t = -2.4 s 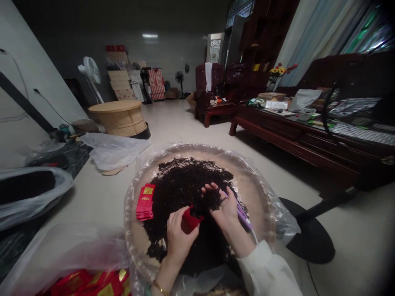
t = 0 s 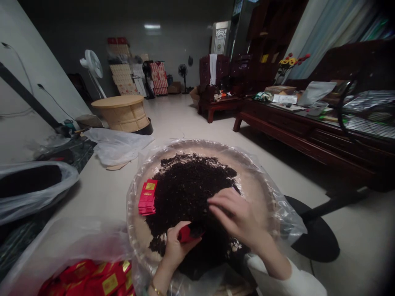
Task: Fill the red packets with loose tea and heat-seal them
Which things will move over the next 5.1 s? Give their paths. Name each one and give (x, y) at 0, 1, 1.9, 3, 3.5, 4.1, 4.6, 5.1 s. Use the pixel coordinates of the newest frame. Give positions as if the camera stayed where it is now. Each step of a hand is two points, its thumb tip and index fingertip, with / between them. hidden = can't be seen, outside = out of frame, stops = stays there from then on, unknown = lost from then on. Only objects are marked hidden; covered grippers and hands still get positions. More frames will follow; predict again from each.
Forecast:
red tea packet with gold label: (189, 233) (195, 228) (189, 227) (198, 232) (193, 230) (194, 230) (194, 237) (195, 238)
purple heat sealer: (239, 208) (239, 208) (239, 208) (239, 208) (227, 206) (215, 204) (194, 215) (196, 213)
left hand: (198, 236)/(193, 226) (203, 242)/(198, 220) (200, 236)/(195, 223) (204, 255)/(201, 231) (204, 226)/(200, 219) (203, 228)/(201, 219) (203, 231)/(199, 223) (203, 232)/(200, 224)
right hand: (210, 209)/(204, 204) (203, 235)/(198, 233) (195, 245)/(189, 232) (184, 206)/(201, 212) (208, 194)/(209, 191) (217, 213)/(211, 196) (198, 222)/(193, 218) (199, 220)/(194, 216)

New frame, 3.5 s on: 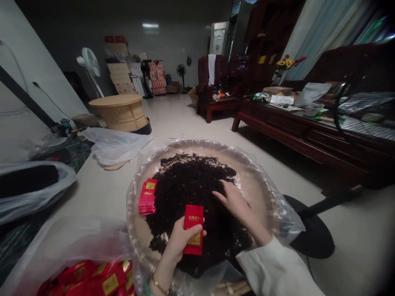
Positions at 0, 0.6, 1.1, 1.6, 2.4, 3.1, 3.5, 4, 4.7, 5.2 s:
red tea packet with gold label: (194, 229) (195, 229) (195, 236) (196, 237) (193, 240) (193, 240) (193, 242) (191, 237) (198, 238) hidden
purple heat sealer: (228, 203) (217, 203) (198, 214) (199, 212) (198, 215) (198, 216) (198, 214) (234, 200) (236, 207) (236, 207)
left hand: (205, 225)/(201, 218) (204, 227)/(201, 218) (204, 229)/(200, 222) (204, 230)/(201, 223) (189, 212)/(194, 209) (189, 213)/(193, 210) (197, 219)/(196, 211) (191, 215)/(192, 218) (185, 214)/(194, 212) (155, 198)/(154, 191)
right hand: (208, 194)/(209, 190) (218, 212)/(212, 196) (199, 221)/(194, 217) (200, 219)/(195, 215) (199, 222)/(197, 222) (198, 222)/(198, 223) (198, 220)/(194, 216) (233, 200)/(233, 194) (205, 211)/(205, 220) (192, 203)/(184, 200)

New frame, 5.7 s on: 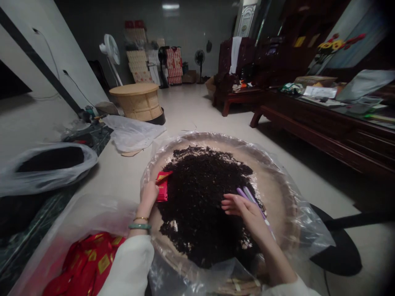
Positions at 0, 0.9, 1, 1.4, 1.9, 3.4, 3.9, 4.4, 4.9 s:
red tea packet with gold label: (162, 178) (199, 236) (200, 236) (200, 233) (201, 229) (198, 206) (177, 193) stops
left hand: (155, 185)/(159, 183) (193, 213)/(191, 202) (194, 213)/(190, 202) (198, 216)/(201, 208) (199, 218)/(204, 223) (191, 210)/(195, 193) (182, 196)/(173, 185) (180, 195)/(170, 187) (180, 195)/(170, 187)
right hand: (234, 195)/(223, 197) (204, 218)/(195, 205) (204, 218)/(196, 205) (205, 216)/(201, 219) (198, 231)/(199, 233) (201, 190)/(187, 202) (209, 254)/(193, 241) (182, 225)/(182, 214) (178, 225)/(177, 203)

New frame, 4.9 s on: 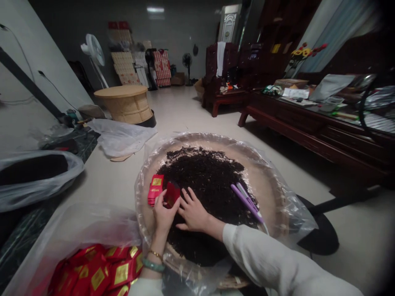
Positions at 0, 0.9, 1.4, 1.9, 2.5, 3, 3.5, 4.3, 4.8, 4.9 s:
red tea packet with gold label: (172, 196) (179, 198) (196, 204) (198, 203) (195, 205) (191, 205) (191, 209) (199, 211) stops
handful of loose tea: hidden (205, 186) (222, 178) (214, 182) (202, 194) hidden hidden hidden hidden hidden
left hand: (177, 197)/(167, 190) (185, 201)/(175, 191) (198, 209)/(198, 195) (200, 210)/(197, 199) (197, 210)/(195, 196) (196, 210)/(186, 191) (196, 217)/(184, 188) (204, 223)/(202, 211) (208, 225)/(204, 217) (208, 225)/(204, 216)
right hand: (177, 227)/(174, 205) (198, 183)/(200, 184) (225, 164)/(219, 164) (220, 167)/(211, 169) (214, 173)/(194, 175) (206, 185)/(194, 180) (196, 207)/(194, 210) (199, 199)/(199, 198) (205, 185)/(204, 189) (202, 198)/(201, 198)

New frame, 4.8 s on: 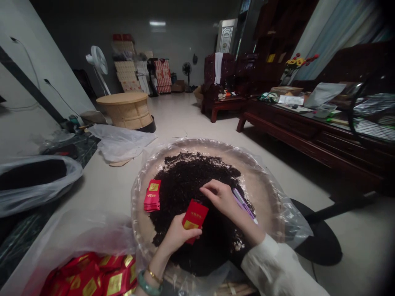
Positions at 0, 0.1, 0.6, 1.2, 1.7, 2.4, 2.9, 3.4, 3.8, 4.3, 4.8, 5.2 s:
red tea packet with gold label: (194, 220) (195, 219) (189, 228) (196, 224) (198, 228) (201, 232) (201, 229) (197, 223) (199, 228) (198, 225) (202, 227) (202, 238)
left hand: (202, 232)/(198, 224) (202, 232)/(199, 222) (203, 229)/(201, 226) (207, 229)/(201, 219) (189, 210)/(205, 221) (212, 229)/(208, 224) (212, 240)/(207, 226) (190, 209)/(204, 219) (193, 214)/(204, 223) (206, 229)/(203, 221) (211, 233)/(207, 223) (216, 234)/(209, 221)
right hand: (199, 191)/(198, 194) (196, 203)/(195, 204) (196, 234)/(194, 220) (197, 212)/(197, 205) (196, 221)/(196, 218) (188, 204)/(198, 209) (192, 197)/(202, 204) (196, 212)/(207, 219) (199, 215)/(208, 224) (201, 204)/(200, 202) (196, 205)/(197, 198) (184, 213)/(199, 216)

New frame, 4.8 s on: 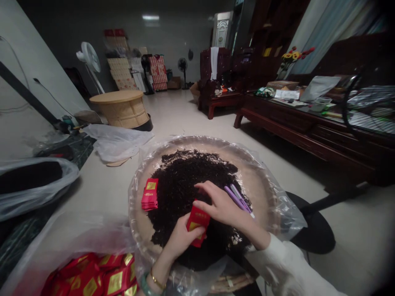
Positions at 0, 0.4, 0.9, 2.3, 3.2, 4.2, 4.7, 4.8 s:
red tea packet with gold label: (198, 224) (198, 235) (193, 226) (195, 230) (195, 226) (195, 227) (195, 223) (198, 225)
purple heat sealer: (238, 200) (238, 200) (231, 193) (195, 208) (205, 202) (198, 202) (213, 181) (229, 192)
left hand: (208, 229)/(204, 220) (212, 230)/(206, 218) (204, 216)/(202, 210) (189, 202)/(197, 198) (209, 224)/(207, 214) (197, 209)/(205, 212) (184, 201)/(205, 211) (187, 202)/(208, 214)
right hand: (192, 203)/(193, 196) (180, 211)/(196, 213) (231, 198)/(230, 186) (198, 211)/(190, 206) (205, 207)/(199, 200) (199, 206)/(194, 202) (206, 187)/(207, 177) (197, 200)/(196, 193)

